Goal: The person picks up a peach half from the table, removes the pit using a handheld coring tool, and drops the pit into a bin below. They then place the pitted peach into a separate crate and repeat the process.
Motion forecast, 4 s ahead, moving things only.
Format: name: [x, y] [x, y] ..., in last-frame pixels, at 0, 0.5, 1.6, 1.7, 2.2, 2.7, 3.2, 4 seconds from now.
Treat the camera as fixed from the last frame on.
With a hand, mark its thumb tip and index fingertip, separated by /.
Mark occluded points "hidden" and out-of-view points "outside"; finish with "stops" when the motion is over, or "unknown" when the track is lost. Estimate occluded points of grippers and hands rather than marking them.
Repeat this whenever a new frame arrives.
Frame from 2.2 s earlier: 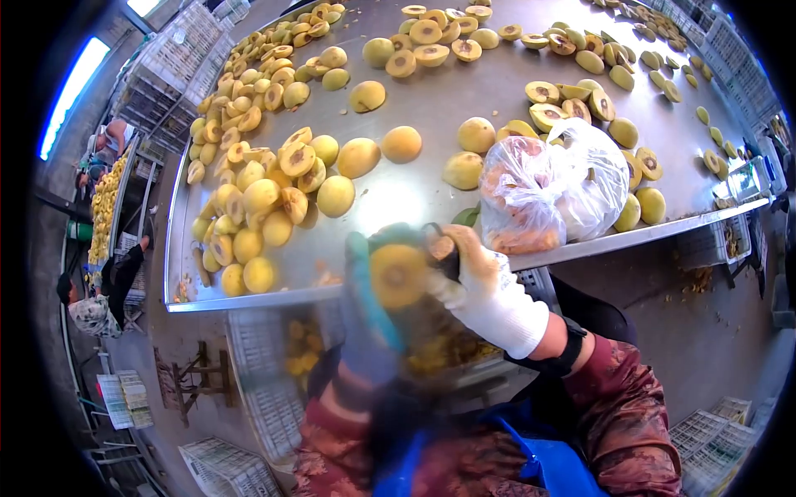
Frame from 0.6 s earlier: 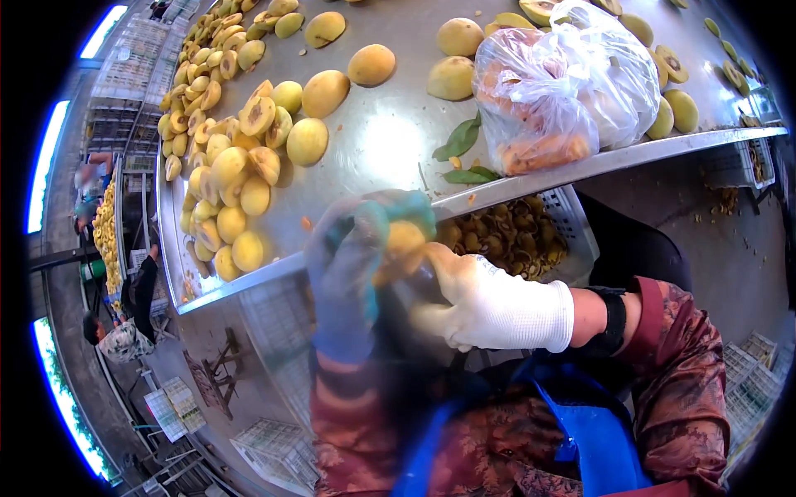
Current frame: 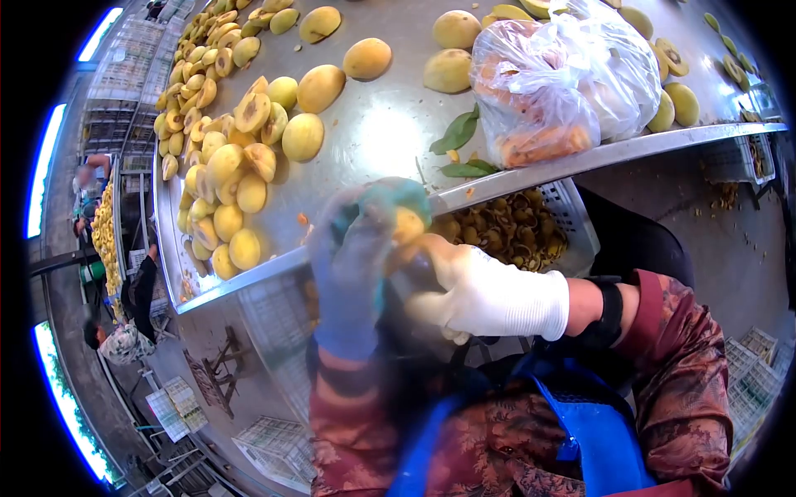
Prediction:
black-handled coring tool: [419, 270] [425, 274] [419, 277] [420, 279] [448, 307] [428, 318] [421, 267] [442, 239]
yellow peach half: [400, 234] [385, 241] [390, 236] [395, 237] [402, 258] [394, 264] [381, 221] [369, 232]
left hand: [364, 204]/[387, 190] [392, 222]/[399, 193] [388, 223]/[397, 192] [397, 223]/[408, 193] [410, 262]/[422, 216] [380, 256]/[406, 210] [378, 225]/[369, 193] [301, 195]/[379, 166]
right hand: [412, 302]/[410, 268] [404, 314]/[407, 284] [404, 318]/[409, 287] [406, 318]/[411, 287] [437, 357]/[456, 353] [424, 370]/[452, 373] [426, 275]/[408, 278] [456, 267]/[438, 234]

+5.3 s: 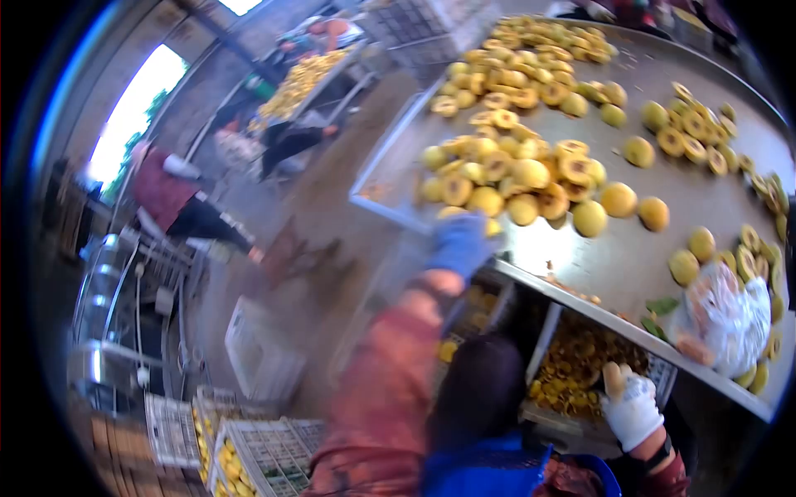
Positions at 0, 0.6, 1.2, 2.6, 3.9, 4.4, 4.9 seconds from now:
black-handled coring tool: hidden [589, 379] hidden [636, 335] [650, 348] [609, 360] [602, 365]
yellow peach half: [489, 227] [495, 212] [486, 304] [608, 310] hidden [594, 344] [610, 353]
left hand: [501, 240]/[480, 226] [507, 218]/[489, 200] [442, 283]/[484, 271] [596, 275]/[619, 273] [620, 340]/[629, 321] [572, 306]/[608, 305] [609, 348]/[614, 320]
right hand: [605, 398]/[609, 377] [590, 400]/[595, 370] [586, 382]/[597, 351] [621, 350]/[639, 322] [635, 350]/[647, 330] [592, 380]/[612, 352] [590, 380]/[607, 358]

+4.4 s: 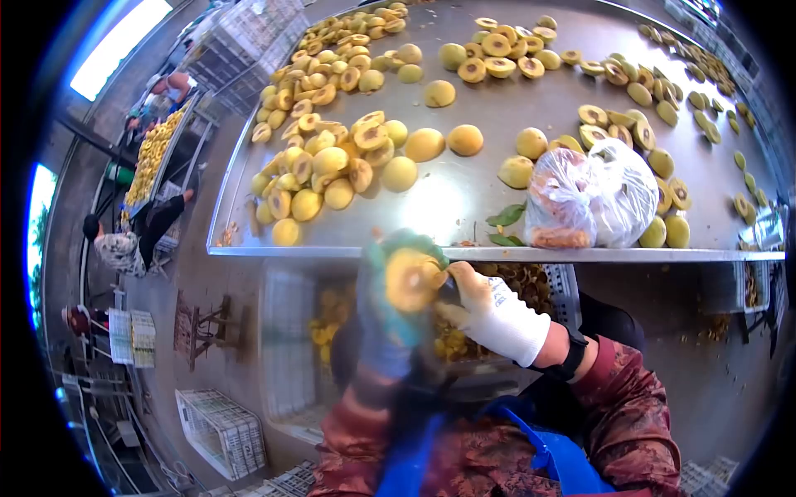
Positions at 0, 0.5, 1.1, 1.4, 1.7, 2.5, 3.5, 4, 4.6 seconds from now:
black-handled coring tool: [446, 288] [445, 296] [436, 309] [435, 310] [444, 299] [445, 306] [450, 310] [457, 312] [455, 289]
yellow peach half: [412, 280] [428, 280] [435, 278] [433, 278] [437, 268] [443, 266] [438, 269] [442, 271] [451, 243]
left hand: [363, 254]/[410, 238] [413, 275]/[419, 248] [420, 285]/[416, 254] [411, 250]/[423, 238] [416, 257]/[430, 233] [461, 259]/[464, 239] [460, 264]/[463, 246] [462, 269]/[469, 247] [438, 215]/[455, 208]
right hand: [438, 314]/[447, 280] [440, 314]/[445, 286] [432, 322]/[440, 293] [432, 325]/[437, 297] [437, 321]/[436, 303] [438, 330]/[436, 313] [435, 334]/[438, 327] [448, 339]/[460, 344] [442, 303]/[450, 298]

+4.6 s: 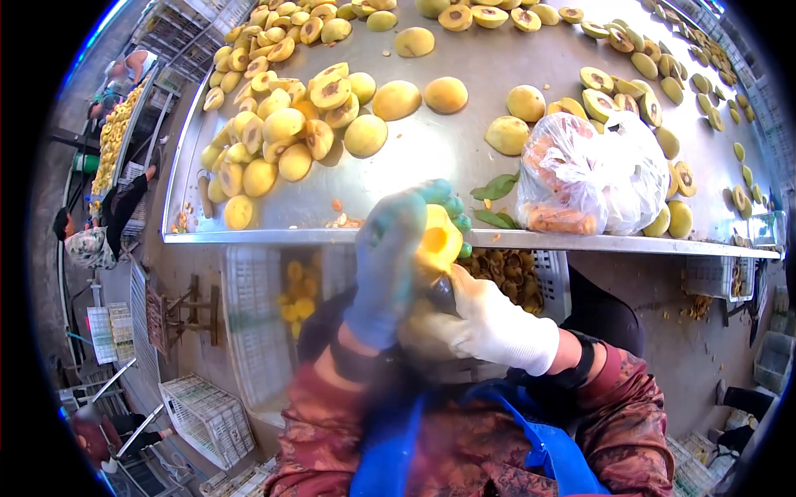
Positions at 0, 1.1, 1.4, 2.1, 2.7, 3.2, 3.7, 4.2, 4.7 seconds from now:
black-handled coring tool: [440, 293] hidden hidden [461, 251] [458, 253] [436, 267] [451, 273] [452, 296] [447, 300]
large yellow peach half: [284, 125] hidden hidden [423, 224] [446, 232] [432, 237] [445, 233] [447, 253] [444, 255]
peach pit with yellow flesh: hidden hidden hidden [419, 228] [451, 232] [438, 245] hidden hidden hidden
left hand: [418, 204]/[439, 188] [291, 137]/[294, 96] [293, 153]/[301, 135] [384, 212]/[401, 186] [424, 224]/[441, 193] [421, 242]/[423, 203] [440, 242]/[443, 192] [459, 253]/[462, 221] [460, 259]/[464, 224]
right hand: [424, 313]/[434, 304] [463, 329]/[450, 312] [459, 329]/[450, 314] [441, 282]/[457, 231] [449, 264]/[454, 249] [426, 276]/[431, 250] [434, 302]/[432, 284] [432, 328]/[442, 320] [427, 329]/[431, 321]

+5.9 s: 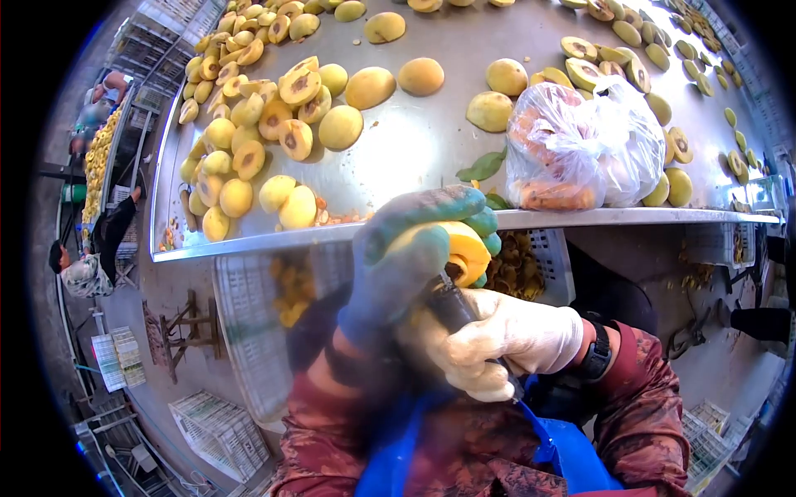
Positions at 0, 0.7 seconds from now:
black-handled coring tool: [451, 308] [447, 291]
large yellow peach half: [448, 252] [421, 222]
left hand: [444, 243]/[466, 202] [383, 202]/[415, 170]
right hand: [444, 348]/[455, 358] [431, 316]/[420, 275]

